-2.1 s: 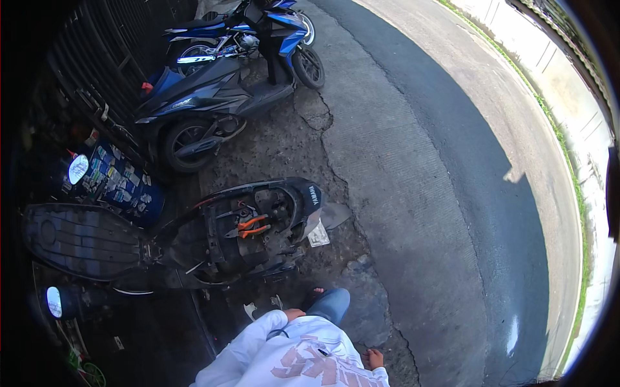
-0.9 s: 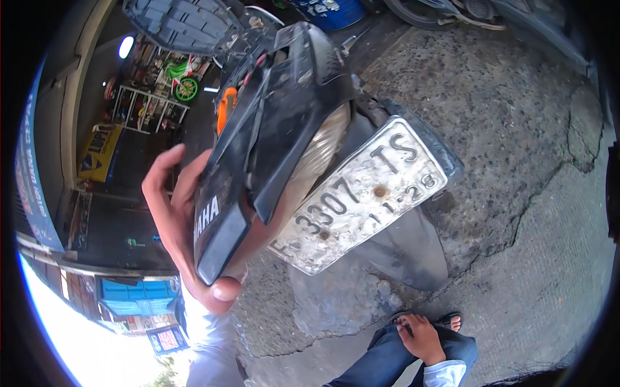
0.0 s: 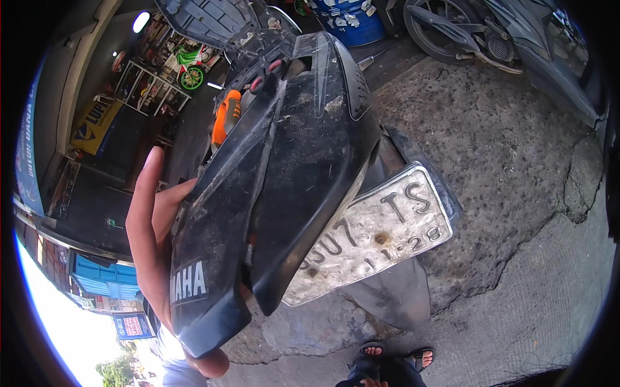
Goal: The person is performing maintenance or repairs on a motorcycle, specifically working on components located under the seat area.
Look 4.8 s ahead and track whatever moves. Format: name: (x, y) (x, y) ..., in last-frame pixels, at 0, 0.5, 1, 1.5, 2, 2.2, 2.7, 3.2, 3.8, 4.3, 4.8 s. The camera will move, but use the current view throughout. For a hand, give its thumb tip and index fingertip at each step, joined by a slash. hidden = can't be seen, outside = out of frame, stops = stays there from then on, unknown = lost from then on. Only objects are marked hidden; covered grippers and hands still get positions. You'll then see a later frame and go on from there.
black Yamaha tail cover: (208, 261) (171, 277) (230, 295) (236, 291) (257, 287) (284, 290) (355, 317) (449, 352) (443, 373) (465, 321) (467, 340)
black side fairing with red stripe: (325, 116) (325, 116) (325, 116) (325, 116) (325, 116) (325, 116) (325, 116) (312, 41) (322, 40) (314, 41) (315, 47)
left hand: (231, 366)/(135, 163) (194, 204)/(128, 154) (223, 215)/(122, 159) (215, 218)/(125, 187) (281, 327)/(145, 178) (273, 360)/(173, 189) (269, 375)/(193, 209) outside/(265, 267) (112, 301)/(197, 372) (159, 325)/(203, 339) (164, 358)/(206, 348)
right hand: outside/(364, 377) outside/(358, 384) outside/(359, 386) outside/(356, 383) outside outside (516, 334)/(511, 333) (308, 97)/(291, 91) (346, 98)/(310, 105) (336, 100)/(315, 104) (341, 103)/(326, 107)

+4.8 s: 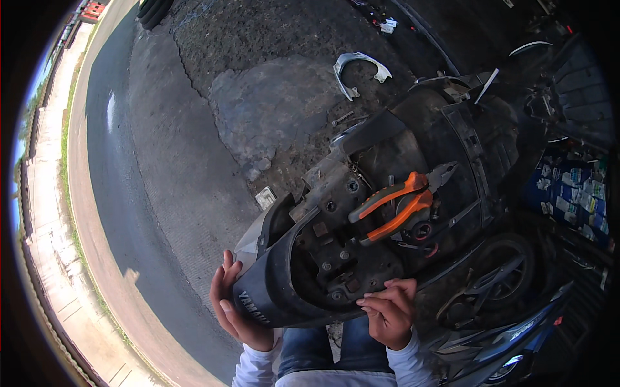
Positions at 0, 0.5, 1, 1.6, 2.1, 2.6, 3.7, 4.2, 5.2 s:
black side fairing with red stripe: (455, 256) (454, 258) (453, 253) (465, 240) (468, 245) (474, 244) (452, 267) (447, 263) (456, 251)
left hand: (220, 305)/(218, 265) (215, 304)/(221, 266) (215, 303)/(220, 267) (216, 304)/(223, 267) (216, 308)/(217, 267) (211, 310)/(213, 265) (221, 315)/(211, 273) (213, 310)/(213, 272) (211, 314)/(216, 286)
right hand: (363, 303)/(359, 302) (362, 303)/(360, 303) (366, 298)/(363, 298) (367, 293)/(368, 292) (369, 293)/(378, 296) (369, 294)/(377, 298) (344, 316)/(368, 306) (345, 309)/(371, 305) (354, 308)/(373, 304)

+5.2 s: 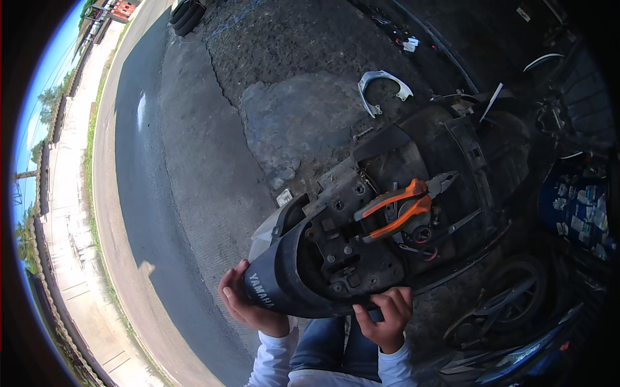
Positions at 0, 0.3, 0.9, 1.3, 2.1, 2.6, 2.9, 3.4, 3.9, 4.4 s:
black Yamaha tail cover: (271, 282) (271, 283) (270, 284) (276, 284) (270, 276) (258, 302) (274, 330) (279, 344) (276, 335) (273, 284)
left hand: (221, 292)/(231, 269) (222, 288)/(232, 269) (223, 289)/(236, 269) (220, 285)/(232, 265) (270, 289)/(216, 292) (290, 283)/(226, 278) (284, 286)/(224, 286) (270, 292)/(228, 281) (263, 296)/(221, 298) (230, 295)/(241, 275)
right hand: (355, 305)/(373, 303) (354, 304)/(371, 302) (356, 299)/(374, 303) (350, 307)/(370, 299) (346, 324)/(361, 313) (364, 330)/(366, 318) (370, 334)/(372, 322) (370, 333)/(374, 320) (363, 332)/(370, 318) (365, 308)/(372, 301)

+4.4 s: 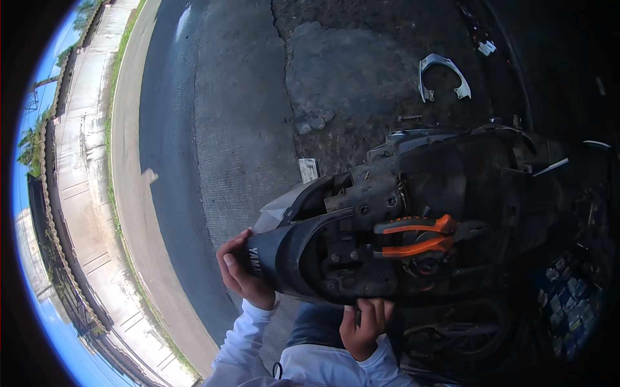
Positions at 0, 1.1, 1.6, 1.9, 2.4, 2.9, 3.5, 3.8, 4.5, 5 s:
black Yamaha tail cover: (269, 258) (274, 279) (278, 272) (279, 246) (263, 242) stops
black side fairing with red stripe: (450, 302) (466, 283) (467, 264) (462, 241) (462, 241) (473, 242) (438, 230) (439, 236) (437, 251) (435, 255)
left hand: (223, 257)/(240, 238) (271, 216)/(271, 205) (271, 202)/(269, 195) (256, 196)/(258, 182) (336, 279)/(335, 272) (459, 288)/(470, 268) (436, 261)/(432, 258) (436, 269)/(433, 268) (444, 283)/(442, 284) (437, 285)/(439, 282)
right hand: (347, 304)/(355, 300) (361, 286)/(357, 277) (375, 295)/(388, 284) (386, 318)/(386, 316) (419, 310)/(419, 311) (435, 285)/(434, 285) (498, 225)/(493, 239) (502, 225)/(494, 228) stops

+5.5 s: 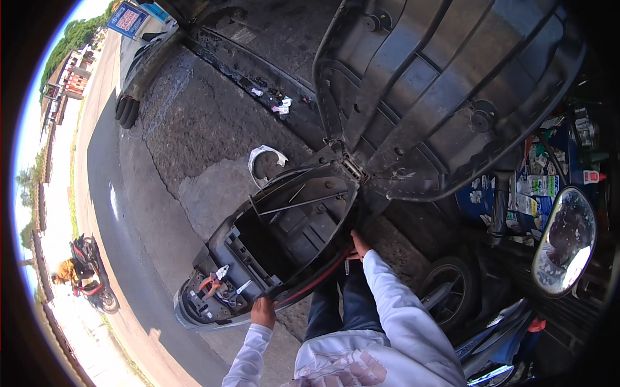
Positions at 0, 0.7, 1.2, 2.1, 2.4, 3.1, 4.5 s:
black side fairing with red stripe: (310, 284) (312, 290) (312, 288) (326, 303) (327, 310) (328, 313) (357, 270)
left hand: (276, 303)/(269, 300) (278, 303)/(271, 301) (278, 302)/(272, 300) (280, 312)/(274, 308) (280, 311)/(273, 308) (304, 309)/(312, 301) (339, 275)/(339, 275)
right hand: (351, 229)/(345, 236) (351, 235)/(342, 247) (352, 234)/(347, 241) (370, 244)/(359, 249) (373, 252)/(363, 252) (370, 246)/(360, 247) (371, 230)/(369, 231)

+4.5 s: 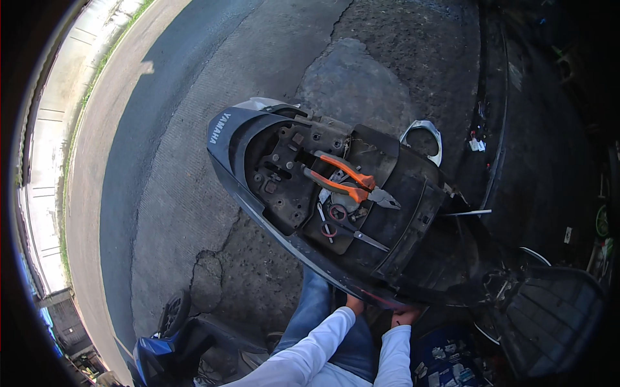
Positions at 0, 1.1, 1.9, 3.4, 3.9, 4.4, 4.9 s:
black side fairing with red stripe: (354, 288) (351, 299) (395, 305) (377, 300) (392, 300) (389, 300) (379, 301)
small metal T-handle wrench: (486, 245) (486, 245) (486, 245) (481, 249) (470, 306) (456, 309) (453, 311)
left hand: (358, 286)/(357, 285) (353, 308)/(353, 301) (376, 310)/(379, 294) (363, 292)/(357, 284) (372, 292)/(368, 282) (368, 288)/(365, 279) (367, 290)/(354, 284)
right hand: (418, 300)/(414, 295) (411, 307)/(405, 299) (466, 296)/(469, 297) (450, 278)/(450, 279) (443, 304)/(438, 305) (423, 301)/(423, 300) (438, 284)/(434, 283)

